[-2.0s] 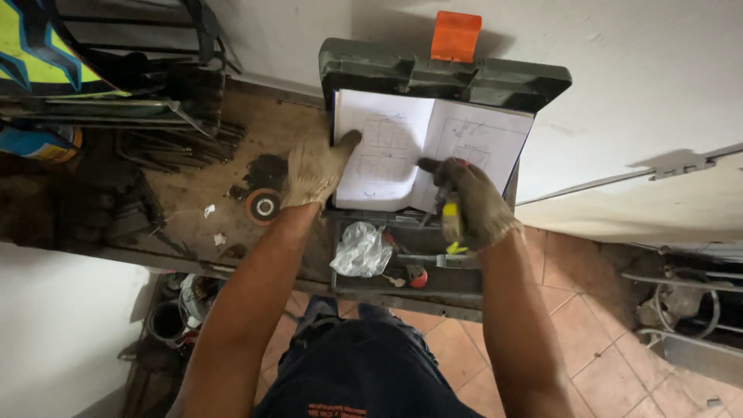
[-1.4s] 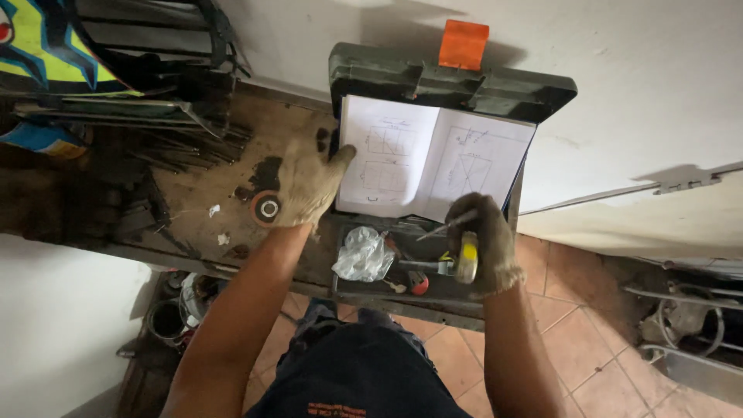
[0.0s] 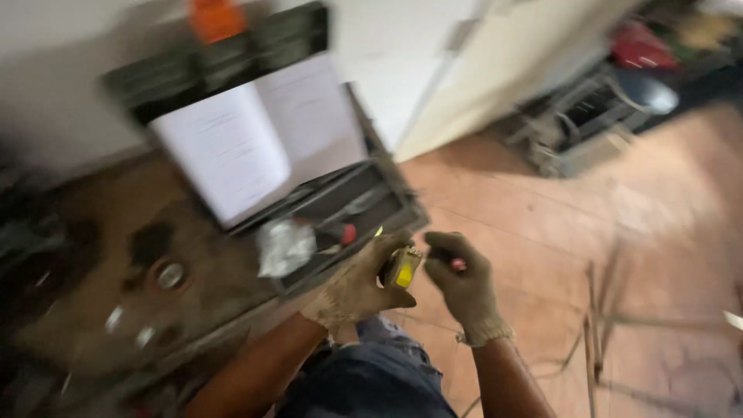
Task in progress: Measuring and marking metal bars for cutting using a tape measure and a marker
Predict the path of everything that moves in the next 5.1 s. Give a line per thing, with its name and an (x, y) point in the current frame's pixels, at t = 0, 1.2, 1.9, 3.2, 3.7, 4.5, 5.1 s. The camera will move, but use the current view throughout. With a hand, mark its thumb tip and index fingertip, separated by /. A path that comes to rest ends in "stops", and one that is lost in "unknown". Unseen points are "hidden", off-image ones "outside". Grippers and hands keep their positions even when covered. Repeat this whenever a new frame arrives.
yellow tape measure: (402, 269) outside outside outside outside outside outside
red-capped scriber marker: (450, 261) outside outside outside outside outside outside
left hand: (411, 301)/(410, 237) outside outside outside outside outside outside
right hand: (429, 262)/(426, 239) outside outside outside outside outside outside

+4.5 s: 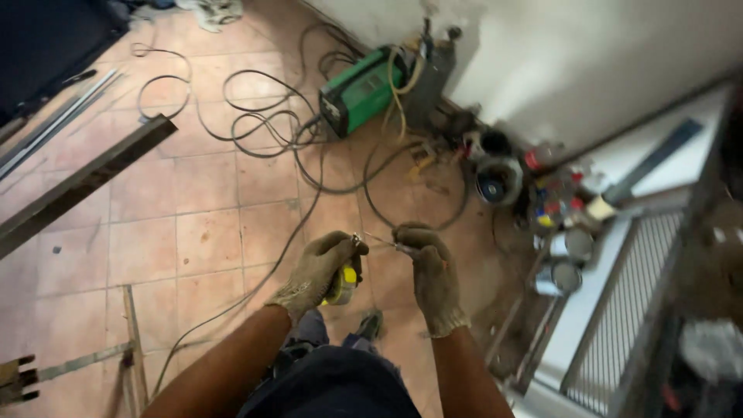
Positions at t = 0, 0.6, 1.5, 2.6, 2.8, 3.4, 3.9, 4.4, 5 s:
yellow tape measure: (342, 283) (318, 106) hidden (245, 167) (192, 294) outside outside outside outside
red-capped scriber marker: (397, 246) (348, 68) (340, 100) (247, 114) (169, 222) outside outside outside outside
triangular metal square: hidden hidden hidden (225, 127) (147, 250) outside outside outside outside
left hand: (361, 243)/(366, 246) (316, 80)/(321, 85) (324, 119)/(325, 122) (218, 128)/(214, 128) (136, 271)/(149, 267) outside outside outside outside
right hand: (422, 239)/(398, 229) (360, 60)/(353, 56) (348, 93)/(343, 98) (242, 141)/(251, 133) (167, 253)/(177, 249) outside outside outside outside

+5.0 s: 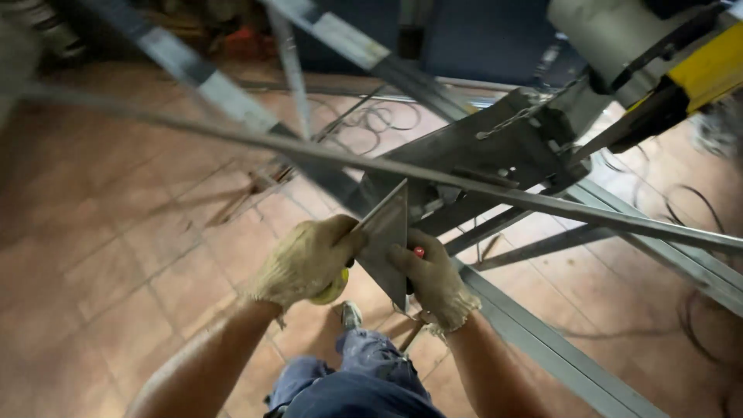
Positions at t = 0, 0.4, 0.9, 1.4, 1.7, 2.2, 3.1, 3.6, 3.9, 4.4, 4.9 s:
yellow tape measure: (331, 287) (395, 130) (442, 147) (469, 315) outside (581, 370) outside outside outside outside outside
red-capped scriber marker: (418, 252) (480, 289) (461, 276) (547, 359) (594, 404) outside outside outside outside outside outside
triangular metal square: (387, 242) (448, 139) (475, 167) stops
left hand: (367, 233)/(359, 239) (439, 112)/(430, 119) (485, 139)/(492, 133) (541, 335)/(590, 292) outside/(661, 387) (653, 388)/(628, 387) outside outside outside outside outside
right hand: (385, 250)/(380, 239) (460, 259)/(448, 252) (446, 245)/(448, 237) (490, 314)/(522, 291) (557, 391)/(577, 367) outside outside outside outside outside outside

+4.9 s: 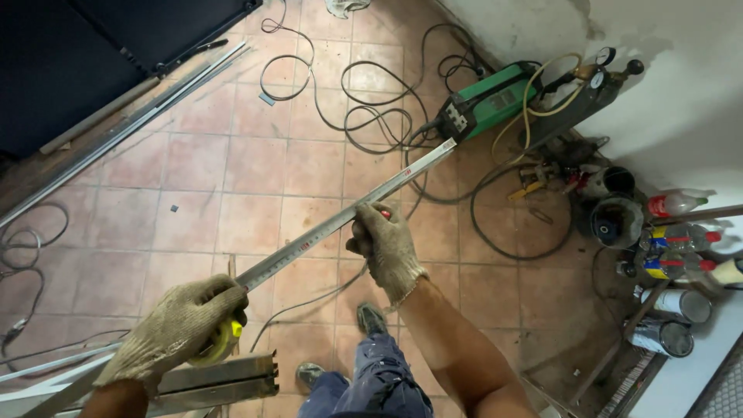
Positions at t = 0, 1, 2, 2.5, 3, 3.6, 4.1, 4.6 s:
yellow tape measure: (218, 341) outside outside outside outside hidden hidden hidden
red-capped scriber marker: (383, 215) (214, 380) outside outside outside outside outside outside
left hand: (241, 290)/(242, 319) outside/(55, 413) outside outside outside outside outside outside
right hand: (359, 206)/(366, 220) (222, 348)/(193, 370) outside outside outside outside outside outside

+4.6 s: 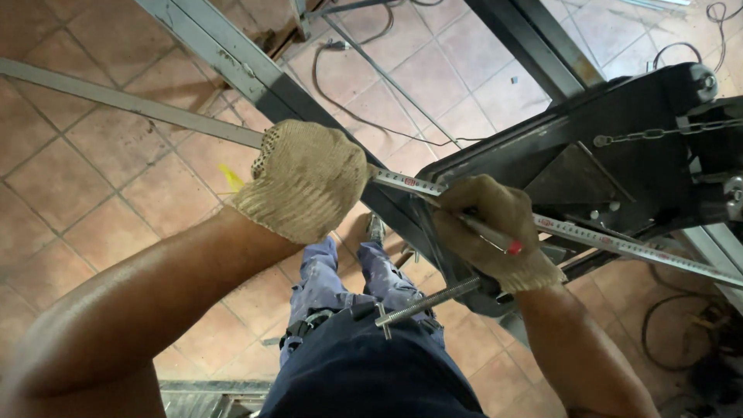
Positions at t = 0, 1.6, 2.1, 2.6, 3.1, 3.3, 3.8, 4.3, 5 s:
yellow tape measure: hidden hidden hidden hidden hidden hidden (311, 290) (343, 274) (387, 252)
red-capped scriber marker: (478, 229) (473, 231) (469, 232) (470, 232) (470, 232) (470, 233) (538, 267) (590, 318) (649, 343)
left hand: (358, 180)/(334, 190) (385, 198)/(350, 182) (337, 191)/(341, 188) (338, 199)/(340, 198) (335, 198)/(338, 196) (337, 197)/(336, 198) (384, 251)/(350, 261) (426, 256)/(409, 258) (422, 252)/(403, 266)
right hand: (435, 217)/(438, 206) (427, 203)/(428, 206) (421, 207)/(425, 207) (422, 204)/(425, 209) (420, 207)/(425, 209) (420, 211)/(425, 212) (480, 223)/(532, 254) (536, 304)/(547, 264) (590, 300)/(614, 270)

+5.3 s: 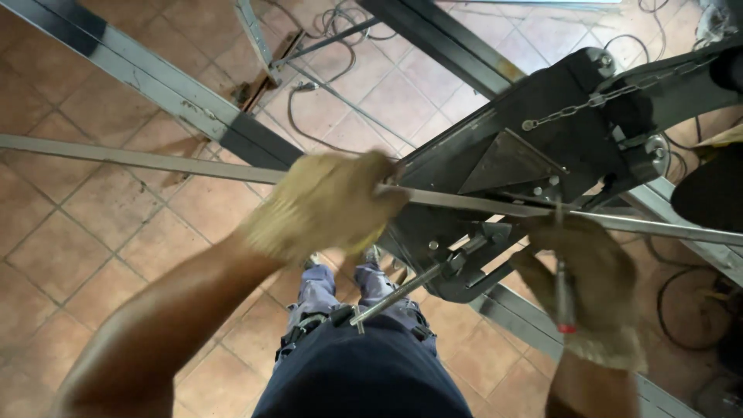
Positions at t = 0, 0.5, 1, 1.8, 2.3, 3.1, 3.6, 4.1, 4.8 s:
yellow tape measure: (362, 240) (523, 107) (518, 109) (597, 126) (586, 121) stops
red-capped scriber marker: (563, 279) (560, 292) (591, 215) (582, 183) (487, 206) (453, 219) (415, 212) (412, 212) (418, 209)
triangular metal square: (509, 165) (509, 165) (509, 165) (526, 155) (452, 153) (333, 178) (343, 158) (345, 160) (349, 159)
left hand: (411, 184)/(392, 190) (555, 73)/(539, 66) (525, 120)/(501, 105) (510, 127)/(506, 134) (437, 112)/(419, 119) (302, 195)/(293, 202) (318, 180)/(321, 166) (312, 193)/(308, 180) (303, 185)/(301, 186)
right hand: (514, 252)/(525, 242) (512, 255)/(525, 252) (556, 190)/(575, 179) (563, 172)/(579, 152) (467, 199)/(475, 161) (430, 207)/(424, 198) (396, 209)/(392, 204) (394, 210)/(388, 199) (402, 209)/(398, 198)

